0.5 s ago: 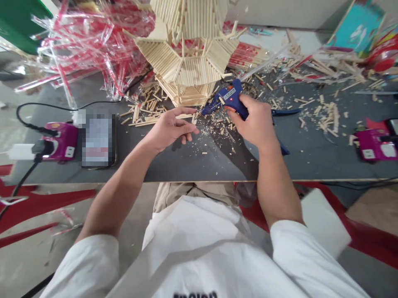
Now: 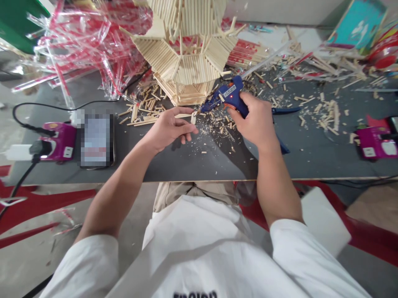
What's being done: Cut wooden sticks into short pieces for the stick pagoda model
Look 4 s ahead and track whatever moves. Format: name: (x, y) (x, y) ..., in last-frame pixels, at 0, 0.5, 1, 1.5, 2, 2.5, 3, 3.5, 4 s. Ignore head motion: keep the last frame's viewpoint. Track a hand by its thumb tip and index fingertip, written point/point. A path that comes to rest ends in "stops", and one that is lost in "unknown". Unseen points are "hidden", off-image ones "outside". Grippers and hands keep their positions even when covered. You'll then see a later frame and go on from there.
blue hot glue gun: (229, 93) (237, 89) (236, 100) stops
small glued bundle of wooden sticks: (193, 118) (195, 121) (181, 102) (180, 101) (189, 113) (195, 123) (195, 124) (196, 126) (194, 121)
short wooden stick piece: hidden hidden (187, 131) (187, 133) (200, 115) (198, 121) (198, 123) (199, 125) (196, 122)
left hand: (197, 128)/(194, 113) (201, 132)/(196, 125) (193, 113)/(182, 106) (188, 112)/(179, 108) (197, 121)/(190, 115) (194, 121)/(194, 120) (195, 122)/(195, 121) (196, 122)/(197, 122) (195, 122)/(201, 120)
right hand: (226, 109)/(229, 104) (227, 107)/(236, 103) (194, 130)/(196, 129) (193, 132)/(191, 134) (205, 116)/(204, 118) (201, 123)/(199, 123) (201, 125)/(197, 124) (201, 129)/(199, 124) (200, 126)/(198, 124)

